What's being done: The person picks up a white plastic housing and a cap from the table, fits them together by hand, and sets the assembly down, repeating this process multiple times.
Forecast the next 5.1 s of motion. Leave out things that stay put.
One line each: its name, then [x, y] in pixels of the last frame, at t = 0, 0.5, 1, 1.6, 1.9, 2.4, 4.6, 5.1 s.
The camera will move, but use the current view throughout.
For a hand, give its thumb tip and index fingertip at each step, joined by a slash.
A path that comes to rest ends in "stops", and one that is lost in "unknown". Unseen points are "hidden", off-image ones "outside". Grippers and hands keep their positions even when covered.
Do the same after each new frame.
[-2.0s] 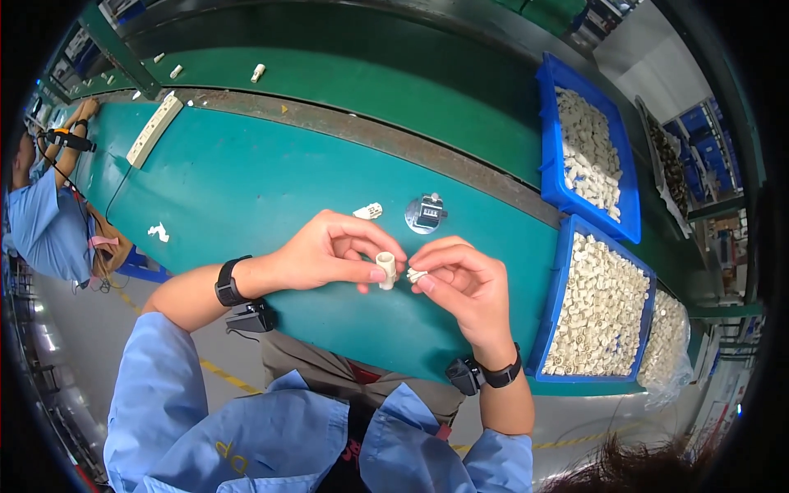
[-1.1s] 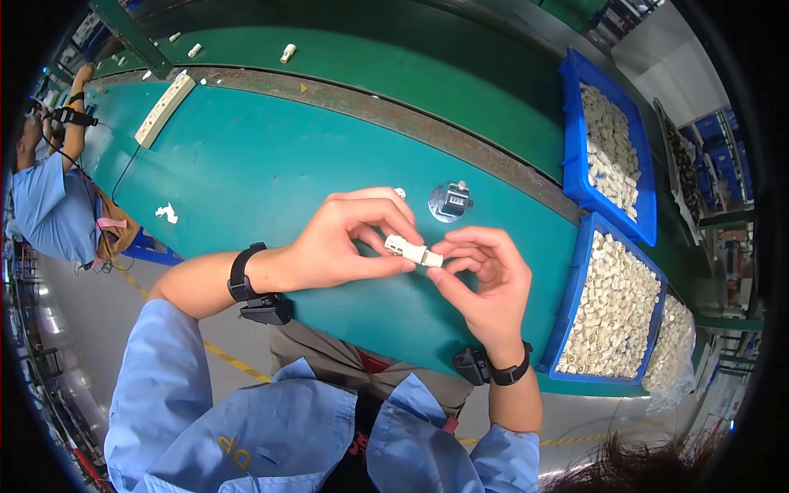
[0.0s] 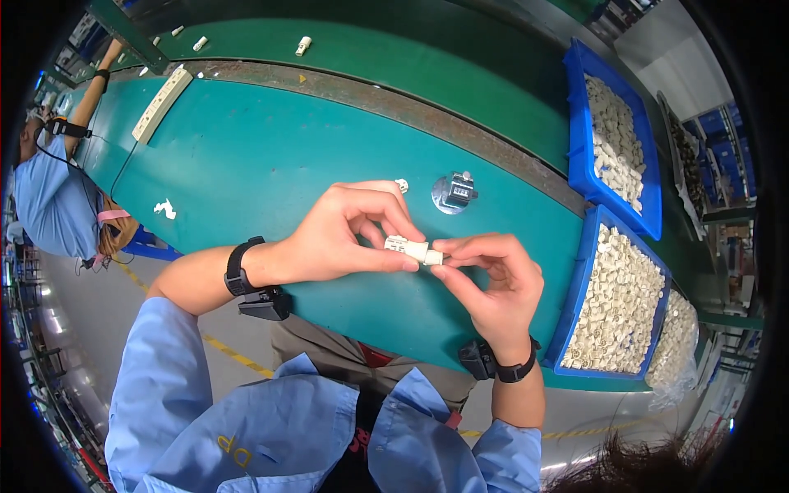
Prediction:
white plastic housing: [407, 248] [406, 250] [415, 258] [681, 173] hidden hidden hidden hidden
white plastic housing: [401, 186] [401, 186] [401, 186] [395, 200] [393, 206] [389, 216] [446, 254] [441, 262]
left hand: [406, 267]/[411, 243] [406, 267]/[410, 244] [409, 275]/[421, 250] [425, 270]/[469, 198] [421, 261]/[475, 204] [367, 225]/[390, 175] [444, 258]/[464, 251] [441, 265]/[460, 252]
right hand: [437, 270]/[457, 249] [436, 268]/[457, 250] [428, 273]/[451, 229] [681, 223]/[697, 198] unknown

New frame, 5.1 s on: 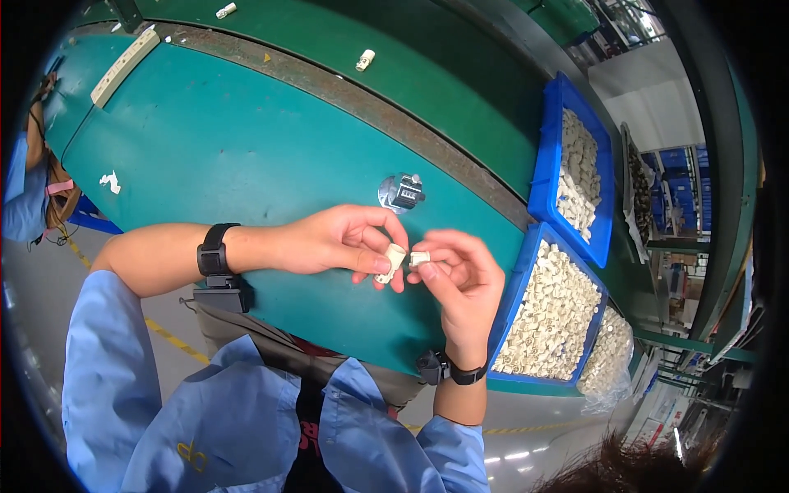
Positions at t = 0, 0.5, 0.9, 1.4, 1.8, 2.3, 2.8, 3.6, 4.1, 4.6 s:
white plastic housing: [365, 59] [365, 59] [365, 59] [365, 59] [365, 59] [365, 59] [432, 98] [377, 232] stops
small white plastic cap: hidden hidden hidden hidden hidden hidden hidden [446, 282] [420, 246] [393, 246]
left hand: [388, 265]/[408, 252] [382, 281]/[393, 272] [385, 277]/[392, 271] [390, 270]/[397, 265] [396, 231]/[439, 183] [392, 240]/[438, 190] [423, 125]/[436, 80] [369, 237]/[393, 202] [365, 253]/[382, 227] [366, 255]/[372, 221]
right hand: [420, 263]/[426, 242] [409, 274]/[414, 256] [406, 271]/[409, 253] [415, 281]/[420, 254] [582, 309]/[599, 293] [512, 345]/[527, 332] [520, 344]/[528, 338] [439, 278]/[434, 261] [424, 249]/[423, 232] [391, 260]/[412, 223]

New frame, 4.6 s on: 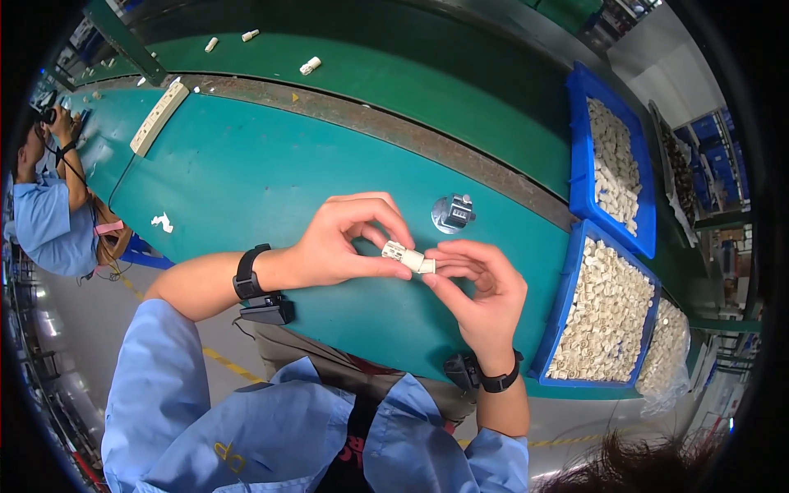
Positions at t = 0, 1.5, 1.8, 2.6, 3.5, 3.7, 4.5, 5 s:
white plastic housing: [309, 65] [309, 65] [309, 65] [442, 285] [444, 262] [445, 261] [442, 263] [444, 269]
small white plastic cap: hidden hidden hidden [488, 285] [456, 264] [457, 267] [447, 261] [450, 267]
left hand: [403, 276]/[405, 245] [428, 263]/[465, 206] [422, 191]/[435, 140] [419, 269]/[439, 245] [413, 270]/[428, 245] [414, 270]/[427, 244] [414, 273]/[426, 249] [416, 277]/[428, 253]
right hand: [427, 279]/[441, 243] [636, 289]/[648, 275] [574, 344]/[583, 336] [485, 290]/[487, 270] [457, 273]/[458, 244] [455, 277]/[458, 250] [446, 273]/[467, 231] [453, 275]/[468, 251]

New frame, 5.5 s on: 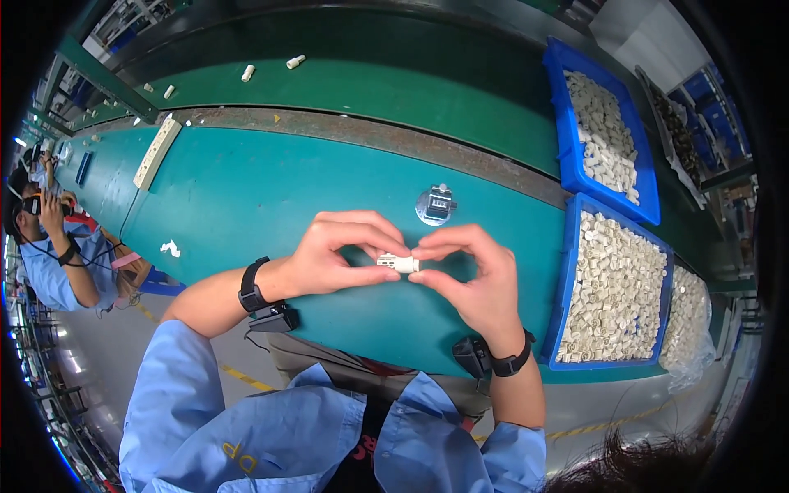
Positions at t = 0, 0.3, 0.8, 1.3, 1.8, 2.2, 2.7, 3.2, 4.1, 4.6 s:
white plastic housing: [396, 264] [442, 312] hidden hidden hidden hidden hidden hidden hidden hidden
white plastic housing: [295, 62] [295, 62] [295, 62] [295, 62] [295, 62] [295, 62] [341, 76] [366, 95] [428, 265] [423, 273]
handful of white plastic caps: hidden hidden hidden hidden [595, 297] [547, 289] [473, 276] [465, 239] stops
small white plastic cap: hidden hidden hidden hidden hidden hidden hidden [501, 236] [463, 257] [454, 270]
left hand: [392, 277]/[400, 255] [416, 311]/[430, 296] [427, 268]/[452, 212] [414, 271]/[455, 215] [400, 263]/[430, 191] [391, 260]/[412, 191] [342, 97]/[344, 72] [358, 103]/[360, 88] [417, 278]/[422, 253] [419, 286]/[423, 256]
right hand: [415, 272]/[427, 242] [422, 296]/[429, 248] [646, 222]/[673, 202] [577, 328]/[602, 310] [593, 298]/[598, 294] [447, 256]/[459, 251] [480, 275]/[493, 239] [500, 242]/[501, 228] [460, 259]/[458, 241] [457, 271]/[455, 253]

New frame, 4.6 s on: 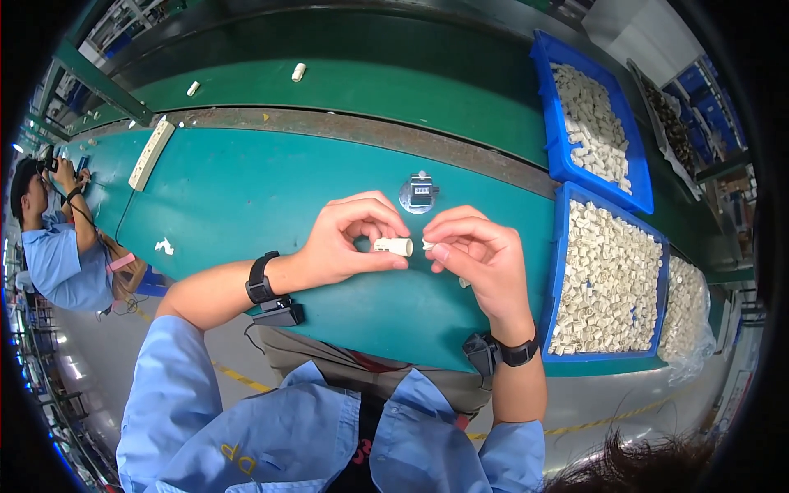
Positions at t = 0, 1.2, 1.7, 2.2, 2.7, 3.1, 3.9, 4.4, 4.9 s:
white plastic housing: [393, 246] [375, 246] [376, 247] [375, 247] [540, 198] hidden hidden hidden hidden
small white plastic cap: [430, 248] [411, 248] [411, 250] [409, 253] hidden hidden hidden hidden hidden
white plastic housing: [298, 71] [298, 71] [298, 71] [298, 71] [298, 71] [298, 71] [350, 70] [419, 88] hidden
left hand: [399, 266]/[402, 236] [396, 265]/[394, 243] [396, 269]/[393, 245] [398, 274]/[393, 250] [400, 243]/[413, 188] [393, 234]/[410, 181] [322, 108]/[327, 69] [363, 115]/[371, 110] [305, 159]/[314, 148]
right hand: [434, 250]/[431, 231] [414, 259]/[421, 227] [412, 259]/[420, 232] [406, 262]/[417, 230] [540, 211]/[564, 176] [523, 295]/[536, 276] [552, 288]/[568, 267] [453, 119]/[446, 100] [559, 279]/[569, 258]

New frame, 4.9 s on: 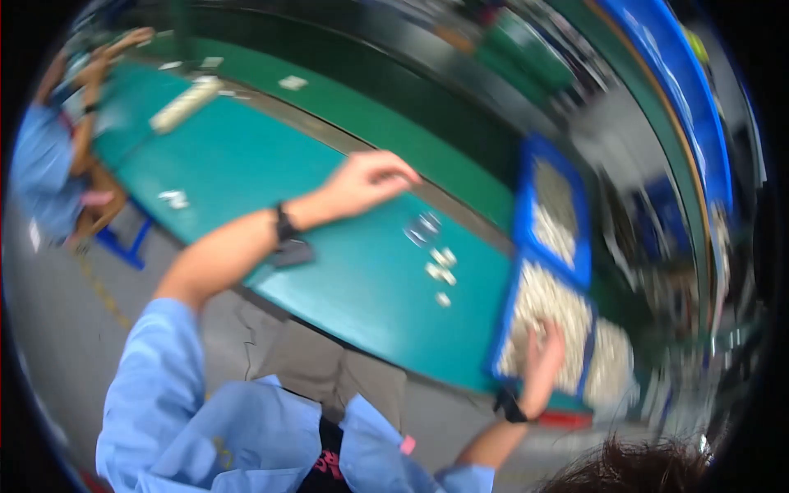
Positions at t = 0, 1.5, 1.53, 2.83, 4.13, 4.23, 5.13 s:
white plastic housing: [292, 83] [292, 83] [292, 83] [292, 83] [432, 151] [453, 193] [427, 275]
small white plastic cap: hidden hidden hidden hidden [476, 291] [479, 291] [439, 285]
left hand: [413, 192]/[421, 189] [428, 300]/[446, 281] [427, 300]/[447, 280] [440, 295]/[460, 274] [419, 152]/[425, 138] [431, 200]/[439, 183] [415, 291]/[432, 269]
right hand: [528, 338]/[538, 325] [453, 297]/[454, 284] [453, 296]/[455, 284] [450, 296]/[456, 282] [474, 294]/[478, 289] [478, 294]/[482, 288] [437, 295]/[443, 277]

